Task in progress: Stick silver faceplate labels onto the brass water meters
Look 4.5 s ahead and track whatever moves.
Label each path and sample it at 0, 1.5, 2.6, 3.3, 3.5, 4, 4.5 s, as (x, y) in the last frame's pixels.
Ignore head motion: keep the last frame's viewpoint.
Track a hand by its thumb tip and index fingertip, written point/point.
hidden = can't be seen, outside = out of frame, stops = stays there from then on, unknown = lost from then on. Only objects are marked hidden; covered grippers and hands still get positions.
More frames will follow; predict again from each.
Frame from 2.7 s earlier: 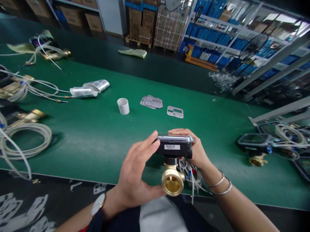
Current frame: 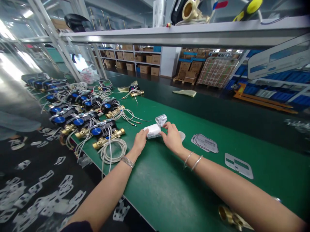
brass water meter with black housing and cables: (237, 218) (264, 226) (252, 218) (260, 224) (260, 224) (260, 222) (274, 224)
small barcode sticker: hidden outside (281, 219) (292, 225) (287, 223) (282, 220) (303, 222)
left hand: (149, 129)/(149, 132) outside/(284, 197) (257, 222)/(242, 164) (263, 227)/(250, 168) (264, 228)/(248, 167) (264, 228)/(249, 168) outside/(290, 183)
right hand: (160, 132)/(160, 127) outside (287, 216)/(295, 225) (293, 216)/(299, 225) (290, 218)/(300, 226) (283, 214)/(298, 224) (281, 202)/outside

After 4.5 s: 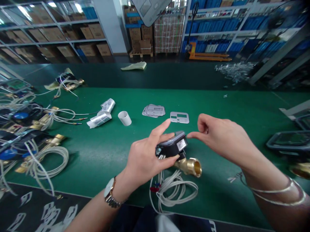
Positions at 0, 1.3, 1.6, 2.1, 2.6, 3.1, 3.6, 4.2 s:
brass water meter with black housing and cables: (178, 153) (183, 141) stops
stack of silver faceplate labels: (154, 111) (153, 112) (157, 118) (159, 122) stops
left hand: (177, 157)/(171, 121) (151, 120)/(150, 108) (156, 126)/(155, 115) (157, 132)/(158, 122) (149, 123)/(157, 120) (155, 131)/(157, 119) (154, 127)/(158, 116) (155, 127)/(159, 116)
right hand: (184, 135)/(201, 134) (170, 105)/(170, 106) (162, 114)/(161, 104) (161, 118)/(159, 114) (163, 124)/(161, 111) (162, 125)/(159, 111) (162, 125)/(160, 111) (161, 123)/(161, 112)

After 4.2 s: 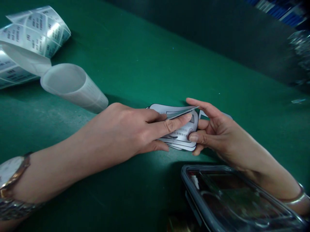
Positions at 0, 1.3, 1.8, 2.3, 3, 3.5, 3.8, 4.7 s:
stack of silver faceplate labels: (173, 129) (173, 128) (173, 128) (174, 129) (170, 129) (172, 132) (170, 129) (165, 128)
silver faceplate label: hidden hidden hidden hidden hidden (184, 122) (183, 133) hidden
left hand: (166, 145)/(188, 119) (164, 139)/(191, 115) (159, 136)/(189, 117) (161, 137)/(186, 117) (165, 121)/(177, 86) (164, 119)/(171, 111) (165, 119)/(169, 112) unknown
right hand: (186, 137)/(185, 101) (189, 139)/(184, 103) (190, 137)/(184, 103) (191, 131)/(185, 104) (191, 105)/(193, 113) (207, 124)/(207, 112) (215, 129)/(205, 126) unknown

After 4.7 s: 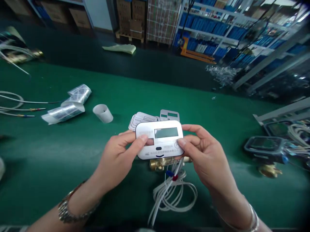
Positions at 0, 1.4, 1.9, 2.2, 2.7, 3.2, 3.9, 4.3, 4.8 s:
silver faceplate label: (159, 139) (88, 213) (77, 219) (69, 223) outside outside outside hidden hidden
white roll of stickers: (103, 113) (103, 113) (103, 113) (103, 113) (103, 113) (103, 113) (84, 141) (66, 157) (77, 196)
left hand: (145, 135)/(148, 147) (86, 204)/(91, 195) (77, 210)/(76, 209) outside outside outside outside outside unknown

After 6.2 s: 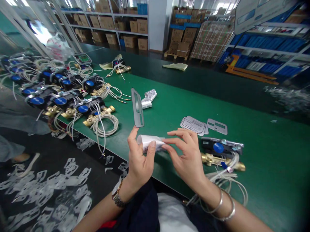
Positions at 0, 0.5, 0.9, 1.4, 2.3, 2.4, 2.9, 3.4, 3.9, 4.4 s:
silver faceplate label: (138, 108) (139, 111) (122, 97) (158, 96) (174, 168) (177, 165) stops
white roll of stickers: (151, 144) (152, 145) (140, 130) (153, 125) stops
left hand: (154, 143)/(138, 127) (155, 143)/(141, 127) (144, 130)/(126, 113) (157, 116)/(150, 101) (166, 158)/(161, 160) (167, 156)/(162, 158) (166, 156)/(163, 155) stops
right hand: (166, 144)/(163, 141) (167, 149)/(162, 148) (169, 161)/(170, 164) (177, 159)/(178, 152) (184, 168)/(189, 179) (186, 165)/(191, 176) (186, 164)/(192, 175) stops

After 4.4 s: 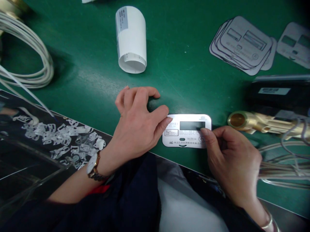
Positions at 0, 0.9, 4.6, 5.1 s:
brass water meter with black housing and cables: (282, 106) (282, 106) (282, 106) (307, 110)
silver faceplate label: (187, 131) (187, 131) hidden outside
small silver specification sticker: (171, 133) (174, 133) hidden outside
left hand: (168, 120)/(163, 118) (176, 160)/(173, 132) (214, 103)/(204, 86) outside

